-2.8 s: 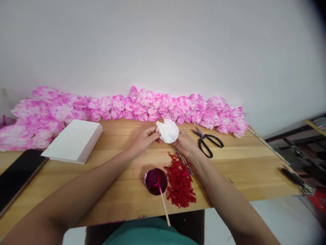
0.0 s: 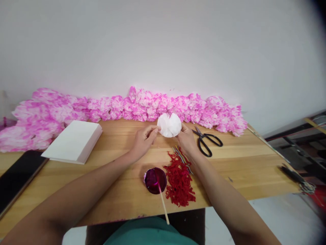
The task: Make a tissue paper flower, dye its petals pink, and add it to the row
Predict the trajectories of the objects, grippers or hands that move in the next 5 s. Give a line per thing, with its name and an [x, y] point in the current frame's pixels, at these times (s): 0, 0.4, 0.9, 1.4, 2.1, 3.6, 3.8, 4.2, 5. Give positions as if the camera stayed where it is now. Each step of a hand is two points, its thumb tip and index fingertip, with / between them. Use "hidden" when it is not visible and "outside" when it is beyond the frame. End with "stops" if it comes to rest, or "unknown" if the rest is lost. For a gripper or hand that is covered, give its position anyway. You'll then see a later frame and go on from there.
white tissue paper flower: [169, 125] [169, 125] [166, 127] [164, 131] [166, 127] [166, 129] [164, 130] [169, 125] [165, 128]
left hand: [158, 130]/[160, 131] [158, 128]/[156, 139] [159, 130]/[158, 132] [160, 132]/[159, 134] [160, 135]/[157, 141] [161, 136]/[162, 137] [162, 136]/[164, 138] [156, 128]/[158, 125] [162, 136]/[165, 135]
right hand: [170, 127]/[169, 121] [171, 127]/[170, 121] [168, 130]/[167, 129] [167, 133]/[164, 131] [170, 130]/[168, 129] [166, 132]/[164, 129] [164, 134]/[162, 130] [172, 127]/[169, 126] [170, 128]/[168, 129]

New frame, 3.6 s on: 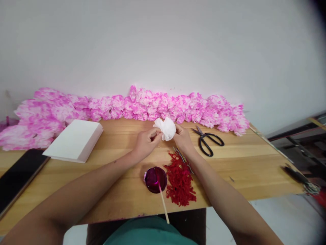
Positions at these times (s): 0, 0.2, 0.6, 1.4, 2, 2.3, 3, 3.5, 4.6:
white tissue paper flower: [166, 129] [164, 130] [170, 124] [165, 127] [163, 134] [163, 132] stops
left hand: [162, 135]/[163, 136] [162, 135]/[164, 137] [156, 127]/[158, 124] [162, 136]/[165, 134] [164, 130]/[165, 125] [158, 127]/[158, 128] stops
right hand: [167, 131]/[165, 128] [165, 133]/[162, 130] [172, 126]/[169, 125] [171, 127]/[169, 128] [168, 130]/[165, 130] [174, 126]/[170, 125] [206, 183]/[201, 185] [169, 132]/[165, 125] [169, 132]/[171, 135]

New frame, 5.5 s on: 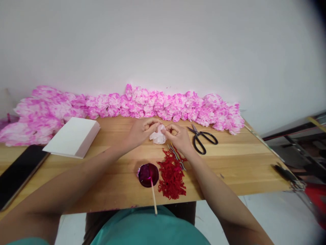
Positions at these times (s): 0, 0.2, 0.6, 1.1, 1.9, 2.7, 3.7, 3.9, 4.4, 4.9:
white tissue paper flower: [159, 135] [161, 136] [164, 134] [163, 133] [164, 133] [163, 133] [162, 133] [162, 134] [163, 128] [163, 135]
left hand: [161, 125]/[161, 128] [163, 127]/[162, 131] [163, 131]/[162, 133] [161, 131]/[159, 131] [160, 133]/[159, 134] [158, 130]/[157, 131] [159, 127]/[157, 131] stops
right hand: [162, 130]/[165, 134] [163, 129]/[165, 133] [165, 127]/[163, 132] [163, 131]/[160, 132] [163, 132]/[161, 135] [167, 130]/[165, 131] [165, 129]/[165, 131] [163, 130]/[163, 132] [169, 125]/[169, 126] [164, 128]/[162, 129]

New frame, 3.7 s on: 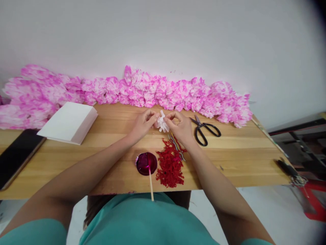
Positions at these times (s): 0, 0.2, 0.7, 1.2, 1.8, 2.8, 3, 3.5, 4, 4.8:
right hand: [166, 118]/[166, 120] [163, 119]/[164, 121] [171, 114]/[171, 115] [165, 117]/[163, 118] [163, 117]/[161, 117] [164, 118]/[162, 119] [167, 116]/[165, 117] [167, 116]/[165, 116] [169, 115]/[167, 116] [166, 116]/[166, 119]

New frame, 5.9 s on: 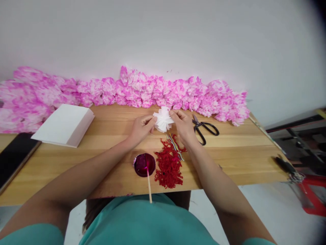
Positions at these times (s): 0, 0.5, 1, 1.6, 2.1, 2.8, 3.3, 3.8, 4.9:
left hand: [158, 118]/[153, 129] [157, 116]/[152, 128] [159, 120]/[154, 127] [162, 121]/[157, 125] [152, 111]/[151, 122] [154, 113]/[158, 121] [156, 115]/[158, 120] [155, 115]/[156, 121] [153, 114]/[153, 117]
right hand: [171, 110]/[168, 114] [162, 118]/[166, 121] [167, 114]/[167, 118] [165, 116]/[165, 119] [174, 150]/[165, 154] [172, 117]/[173, 122] [165, 116]/[162, 116] [160, 116]/[160, 117] [168, 116]/[164, 114]

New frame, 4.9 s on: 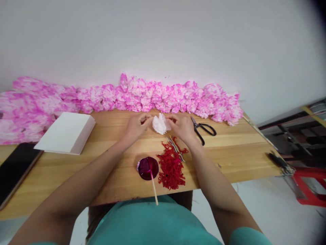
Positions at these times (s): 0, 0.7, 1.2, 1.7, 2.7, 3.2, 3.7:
white tissue paper flower: [160, 124] [160, 123] [160, 123] [159, 123] [156, 129] stops
left hand: [153, 119]/[153, 121] [113, 155]/[107, 162] unknown
right hand: [168, 119]/[164, 118] [168, 118]/[166, 118] [168, 119]/[165, 119] [165, 122]/[164, 122] [159, 124]/[156, 126] stops

